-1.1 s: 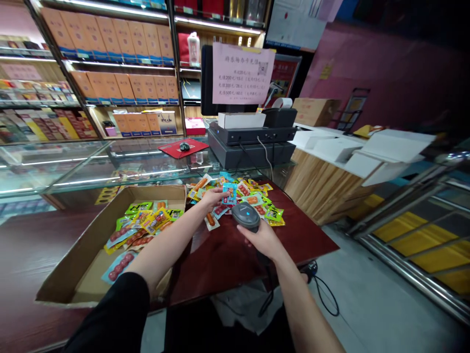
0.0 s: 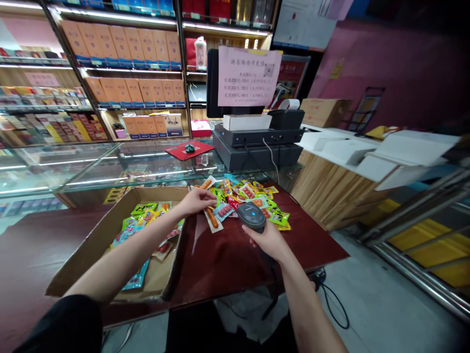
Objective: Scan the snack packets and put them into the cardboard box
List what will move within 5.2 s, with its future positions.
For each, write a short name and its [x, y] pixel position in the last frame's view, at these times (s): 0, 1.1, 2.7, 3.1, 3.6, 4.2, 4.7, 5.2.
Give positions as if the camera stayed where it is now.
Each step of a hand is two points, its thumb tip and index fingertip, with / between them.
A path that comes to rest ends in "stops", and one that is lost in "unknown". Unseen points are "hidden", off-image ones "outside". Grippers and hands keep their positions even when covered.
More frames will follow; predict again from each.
blue snack packet: [224, 210] [230, 222] [219, 197] [132, 236] stops
red curved snack packet: [234, 204] [234, 204] [234, 204] [234, 204] [234, 204] [234, 204] [232, 197] [220, 202]
left hand: [217, 202]/[216, 201] [225, 205]/[225, 207] [220, 196]/[218, 193] [159, 183]/[157, 183] [222, 198]/[220, 197] [231, 203]/[233, 203] [227, 194]/[222, 196] [218, 204]/[218, 203]

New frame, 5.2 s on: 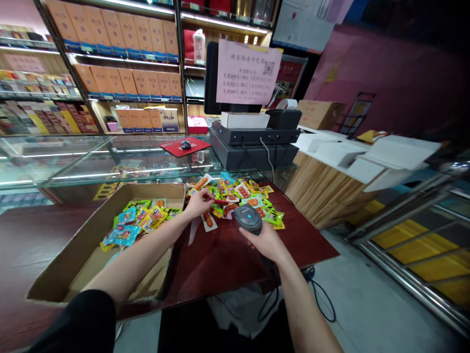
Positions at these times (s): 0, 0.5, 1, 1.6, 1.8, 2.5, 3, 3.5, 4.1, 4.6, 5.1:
red curved snack packet: [217, 200] [223, 215] [221, 216] [191, 206] [177, 201] [147, 223] stops
left hand: [214, 203]/[214, 201] [218, 220]/[211, 206] [217, 215]/[213, 214] unknown

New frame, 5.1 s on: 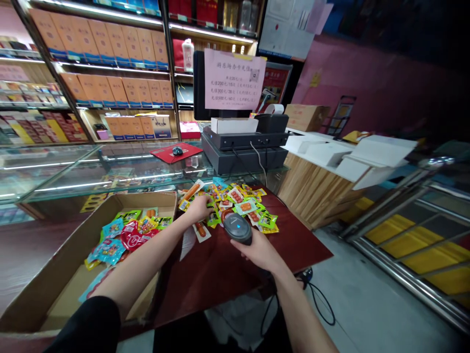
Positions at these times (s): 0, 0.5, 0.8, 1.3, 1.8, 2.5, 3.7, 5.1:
gray handheld barcode scanner: [238, 228] [220, 232] [214, 233] [218, 232] [224, 231] [235, 238] [239, 240] [217, 231]
green snack packet: [214, 215] [196, 211] [193, 216] [165, 210] [76, 278] stops
long yellow sausage packet: [201, 229] [201, 229] [201, 229] [201, 229] [201, 229] [204, 230] [201, 210] [90, 248]
left hand: [212, 211]/[210, 205] [194, 215]/[189, 212] [190, 219]/[187, 214] [161, 211]/[158, 208] [180, 222]/[176, 219] [206, 234]/[206, 226] [198, 214]/[197, 208] [103, 197]/[103, 204]
right hand: [233, 240]/[234, 233] [214, 247]/[217, 244] [206, 248]/[210, 244] [209, 247]/[214, 245] [217, 245]/[222, 243] [229, 250]/[230, 242] [231, 253]/[235, 252] [211, 247]/[217, 246]

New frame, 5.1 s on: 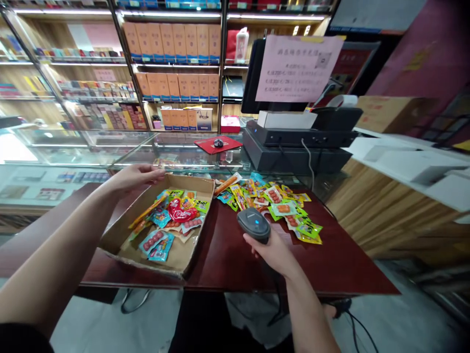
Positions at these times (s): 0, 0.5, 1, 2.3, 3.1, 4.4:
gray handheld barcode scanner: [253, 224] [287, 234] [289, 237] [284, 239] [273, 234] [277, 222]
long yellow sausage packet: [239, 199] [239, 199] [251, 207] [238, 211] [233, 228] [186, 203]
left hand: [167, 172]/[164, 178] [254, 207]/[246, 208] [245, 205]/[236, 192] [246, 209]/[238, 206] [241, 230]/[239, 226] [235, 201]/[233, 198]
right hand: [245, 236]/[251, 237] [276, 243]/[280, 246] [279, 246]/[283, 251] [275, 249]/[277, 247] [263, 244]/[267, 244] [266, 231]/[272, 236]

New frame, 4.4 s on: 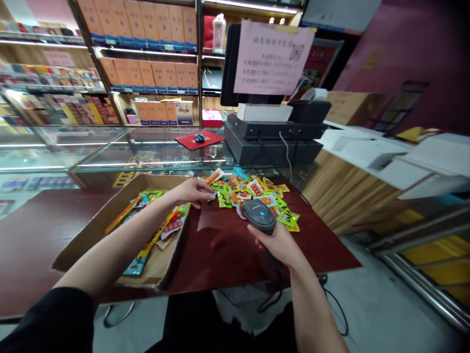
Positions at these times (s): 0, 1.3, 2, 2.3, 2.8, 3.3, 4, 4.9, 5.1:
gray handheld barcode scanner: [258, 216] [266, 226] [246, 224] [237, 227] [236, 229] [225, 225] [261, 229] stops
green snack packet: [223, 194] [229, 189] [219, 204] [213, 210] [213, 208] [188, 210] [150, 214] stops
green snack packet: hidden hidden hidden hidden hidden hidden [228, 191] [232, 190] [234, 204]
left hand: [216, 199]/[215, 195] [235, 182]/[234, 194] [222, 212]/[217, 207] [213, 212]/[213, 210] [209, 210]/[211, 207] [169, 195]/[171, 188] [225, 194]/[225, 190] [232, 196]/[232, 195] [236, 200]/[234, 198]
right hand: [248, 227]/[255, 230] [257, 235]/[260, 235] [237, 237]/[239, 230] [227, 239]/[228, 229] [228, 242]/[229, 231] [217, 240]/[220, 234] [252, 241]/[254, 238] [256, 241]/[258, 237] [254, 238]/[255, 234]

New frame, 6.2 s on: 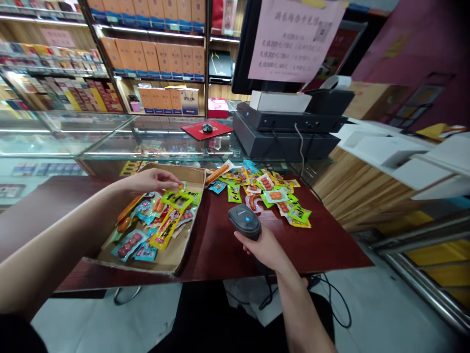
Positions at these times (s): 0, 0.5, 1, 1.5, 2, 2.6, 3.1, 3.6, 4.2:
gray handheld barcode scanner: [245, 222] [256, 221] [276, 230] [252, 236] [249, 236] [249, 233] [254, 231] [304, 225] [275, 215]
green snack packet: [234, 193] [234, 193] [238, 192] [228, 206] [225, 205] [210, 190] [168, 224] hidden hidden
red curved snack packet: [253, 203] [253, 203] [253, 203] [253, 203] [253, 203] [253, 203] [253, 203] [256, 200] [237, 193]
left hand: [179, 188]/[181, 186] [231, 191]/[227, 192] [238, 200]/[232, 193] [229, 207]/[221, 201] [222, 206]/[218, 201] [211, 192]/[203, 187] [217, 189]/[213, 189] [264, 221]/[260, 201] [237, 196]/[229, 194]
right hand: [237, 233]/[240, 232] [248, 231]/[248, 224] [267, 240]/[266, 232] [245, 249]/[245, 238] [242, 249]/[242, 240] [241, 247]/[242, 239] [247, 243]/[247, 233] [296, 232]/[294, 221] [267, 224]/[266, 216]

